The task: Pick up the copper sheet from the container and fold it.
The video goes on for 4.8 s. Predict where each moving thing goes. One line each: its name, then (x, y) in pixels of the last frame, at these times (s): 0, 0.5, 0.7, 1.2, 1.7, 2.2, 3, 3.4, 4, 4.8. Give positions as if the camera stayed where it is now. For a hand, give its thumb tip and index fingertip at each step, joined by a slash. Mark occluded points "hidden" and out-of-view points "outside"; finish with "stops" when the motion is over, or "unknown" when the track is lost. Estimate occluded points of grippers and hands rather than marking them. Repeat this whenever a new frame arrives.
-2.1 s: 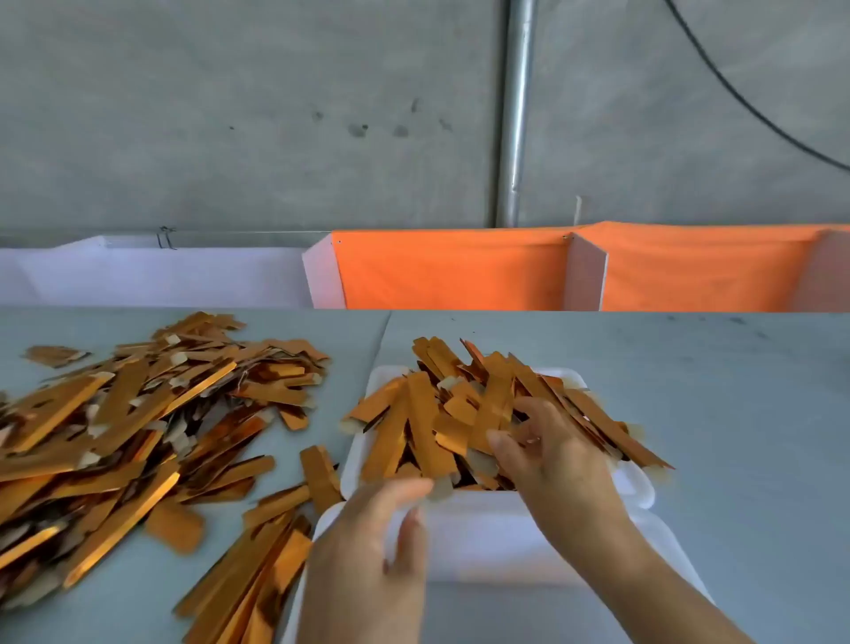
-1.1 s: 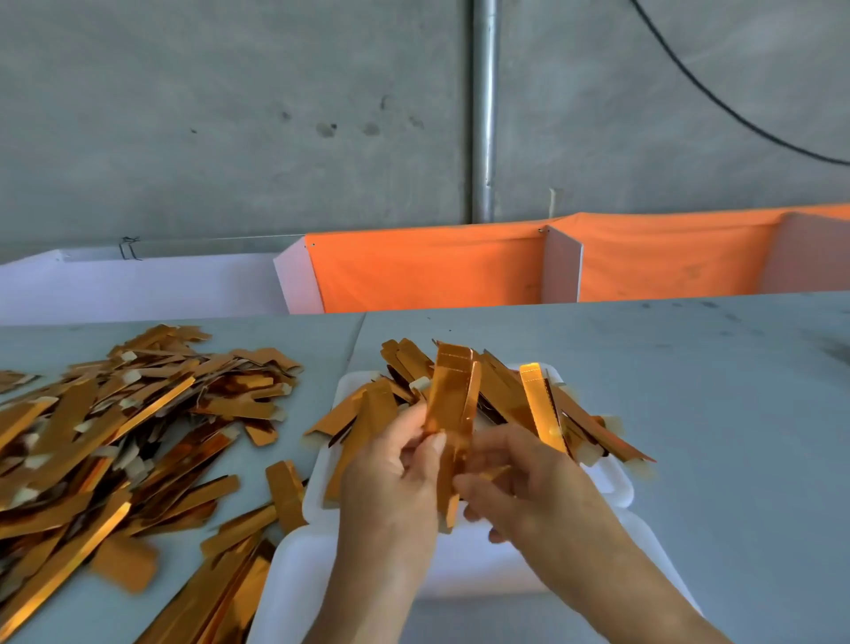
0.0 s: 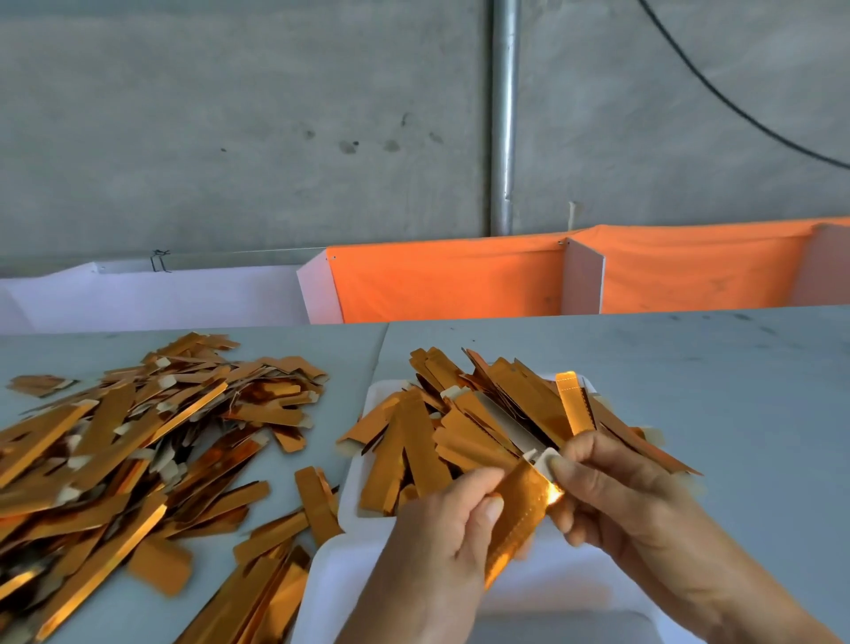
copper foil sheet: (514, 515) (508, 496) (510, 501) (523, 517) (528, 530) (519, 506) (527, 498) (532, 492) (507, 499) (504, 502)
left hand: (498, 478)/(531, 468) (546, 513)/(521, 417) (547, 514)/(519, 406) (561, 584)/(543, 468) (547, 576)/(554, 467) (545, 530)/(556, 453) (568, 533)/(577, 432) (548, 514)/(568, 431) (547, 532)/(546, 474) (530, 524)/(545, 486)
right hand: (543, 465)/(555, 491) (560, 486)/(536, 485) (565, 489)/(535, 481) (561, 531)/(522, 512) (538, 522)/(528, 534) (567, 488)/(545, 500) (630, 512)/(575, 471) (610, 501)/(579, 471) (584, 493)/(576, 475) (586, 505)/(556, 473)

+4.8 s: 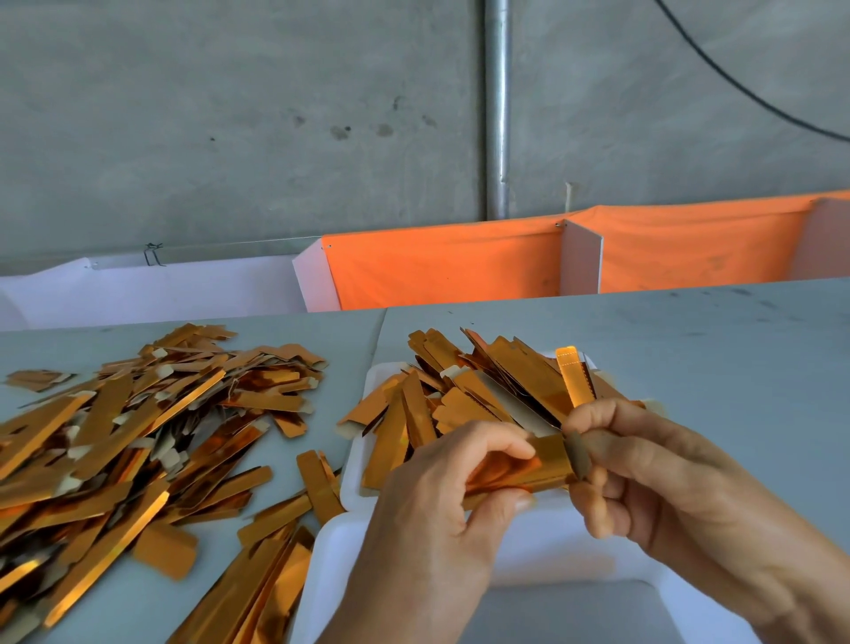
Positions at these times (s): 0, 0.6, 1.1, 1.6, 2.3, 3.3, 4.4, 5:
copper foil sheet: (507, 471) (513, 478) (517, 479) (538, 482) (545, 482) (530, 467) (515, 468) (535, 475)
left hand: (534, 494)/(549, 454) (540, 503)/(558, 472) (543, 509)/(567, 481) (527, 496)/(576, 447) (532, 505)/(565, 441) (527, 523)/(612, 425) (561, 485)/(525, 398) (543, 460)/(558, 404)
right hand: (592, 470)/(559, 442) (595, 506)/(567, 461) (580, 478)/(565, 456) (574, 472)/(566, 454) (582, 458)/(561, 450) (558, 491)/(496, 457) (554, 438)/(558, 440) (543, 473)/(526, 472)

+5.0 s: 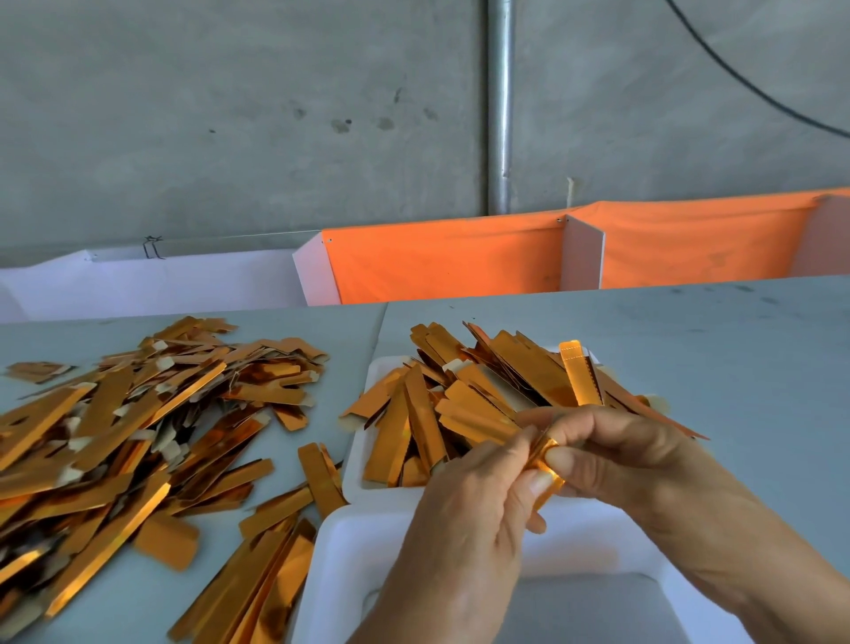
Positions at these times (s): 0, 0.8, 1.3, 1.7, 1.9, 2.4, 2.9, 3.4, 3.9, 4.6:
copper foil sheet: (541, 469) (532, 476) (516, 475) (510, 480) (507, 481) (506, 486) (504, 485) (502, 486) (510, 490) (519, 488)
left hand: (549, 454)/(564, 397) (587, 485)/(561, 432) (566, 495)/(561, 442) (560, 498)/(564, 451) (558, 499)/(562, 448) (562, 511)/(566, 460) (563, 513)/(566, 460) (548, 506)/(558, 462) (546, 510)/(559, 463) (560, 507)/(560, 438)
right hand: (548, 466)/(531, 466) (566, 448)/(547, 464) (574, 453)/(566, 453) (549, 446)/(560, 473) (577, 480)/(551, 466) (561, 483)/(563, 466) (598, 477)/(563, 455) (554, 488)/(554, 464) (550, 483)/(547, 469) (567, 472)/(546, 458)

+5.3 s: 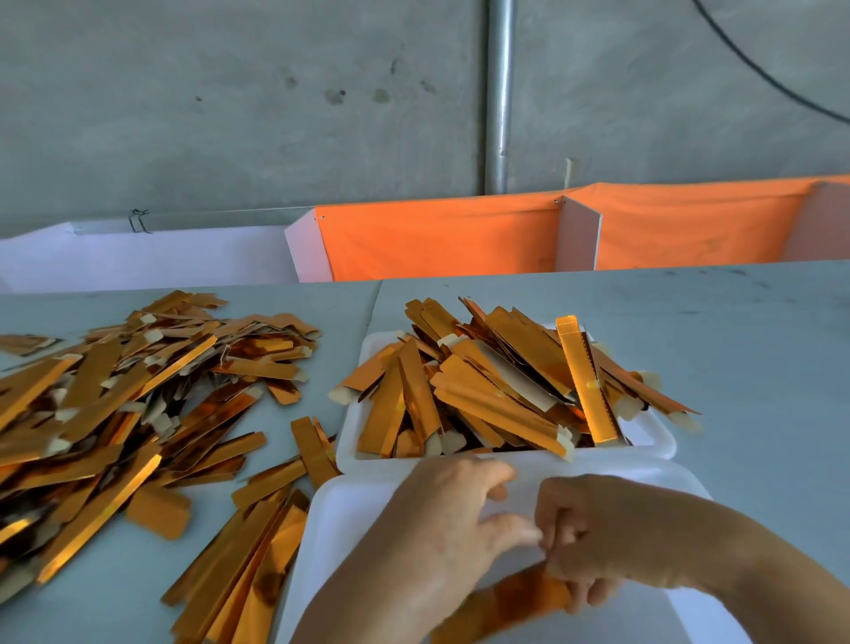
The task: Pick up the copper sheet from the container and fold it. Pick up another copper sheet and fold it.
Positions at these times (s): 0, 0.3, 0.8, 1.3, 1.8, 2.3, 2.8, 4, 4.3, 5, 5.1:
copper foil sheet: (587, 380) (587, 380) (555, 386) (566, 377) (451, 395) (496, 504) (510, 422) (503, 426) (493, 428) (522, 429) (521, 431)
left hand: (555, 512)/(533, 439) (502, 441)/(505, 400) (503, 438)/(514, 402) (491, 431)/(494, 388) (474, 394)/(493, 374) (547, 455)/(580, 465) (546, 458)/(517, 366) (529, 443)/(543, 393) (525, 446)/(555, 406) (528, 445)/(549, 372) (525, 448)/(549, 376)
right hand: (549, 572)/(539, 555) (553, 451)/(551, 467) (585, 412)/(589, 383) (598, 394)/(592, 355) (462, 472)/(460, 405) (548, 392)/(518, 386) (561, 398)/(551, 410) (565, 410)/(559, 401) (565, 421)/(553, 405) (558, 401)/(543, 398) (569, 416)/(542, 408)

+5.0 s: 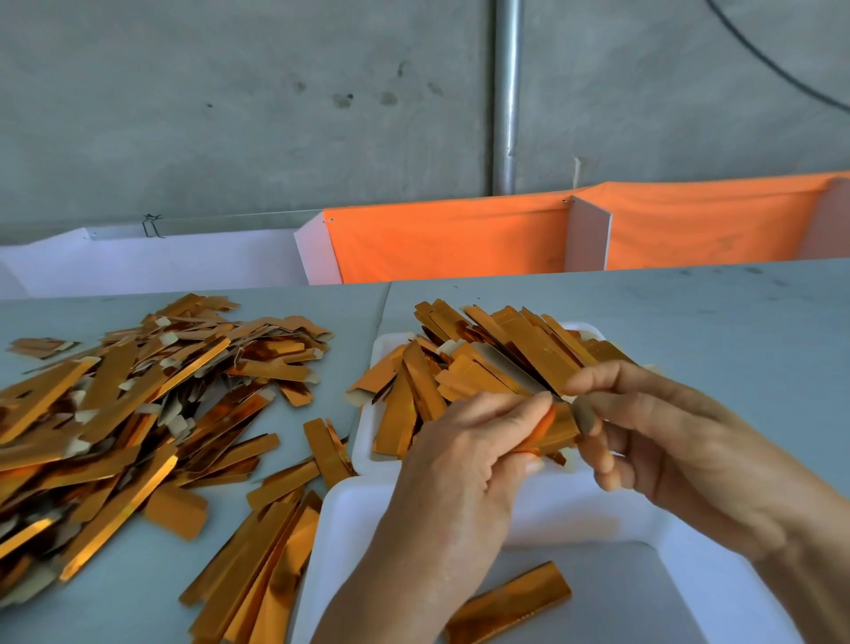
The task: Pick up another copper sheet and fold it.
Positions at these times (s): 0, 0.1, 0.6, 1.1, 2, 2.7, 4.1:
copper foil sheet: (542, 432) (542, 434) (533, 442) (535, 437) (525, 452) (540, 528) (500, 570)
copper foil sheet: (471, 382) (471, 382) (471, 382) (471, 382) (471, 382) (471, 382) (496, 420)
left hand: (545, 447)/(566, 374) (542, 450)/(566, 378) (546, 461)/(552, 431) (544, 453)/(562, 414) (539, 470)/(576, 417) (566, 534)/(560, 500) (504, 449)/(505, 410)
right hand: (576, 403)/(560, 400) (588, 418)/(558, 410) (576, 438)/(571, 418) (562, 423)/(566, 413) (582, 422)/(559, 418) (545, 500)/(540, 503) (534, 422)/(535, 419)

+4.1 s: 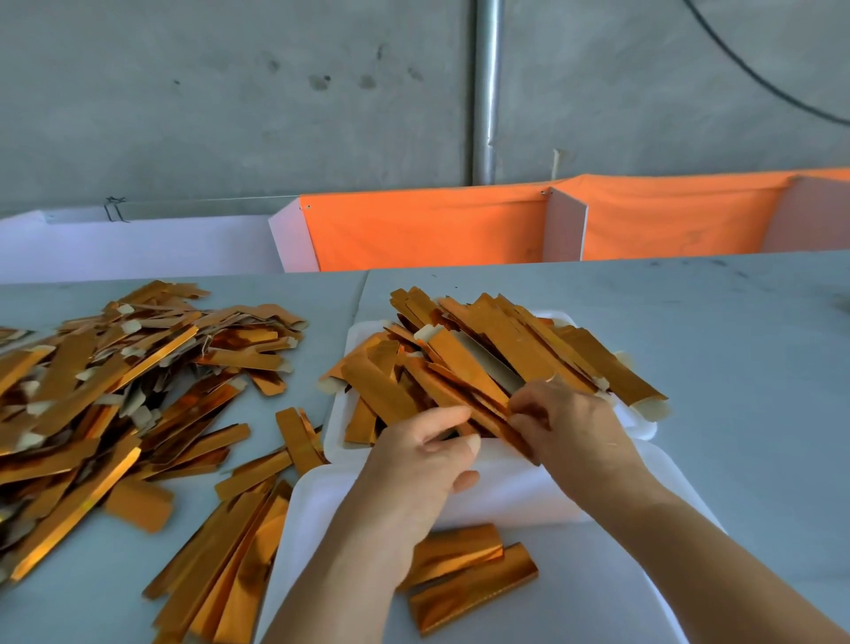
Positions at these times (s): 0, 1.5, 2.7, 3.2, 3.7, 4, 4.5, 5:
copper foil sheet: (467, 405) (489, 467) (492, 427) (498, 413) (482, 424) (488, 431) (483, 423) (490, 427)
left hand: (475, 434)/(476, 395) (501, 420)/(535, 449) (534, 446)/(520, 366) (530, 442)/(525, 370) (526, 445)/(501, 409) (529, 460)/(515, 420) (519, 451)/(512, 418) (517, 451)/(514, 421)
right hand: (506, 407)/(507, 404) (532, 406)/(512, 408) (535, 407)/(521, 400) (554, 400)/(541, 395) (550, 428)/(532, 408) (538, 436)/(543, 425) (537, 404)/(534, 407) (540, 426)/(526, 408)

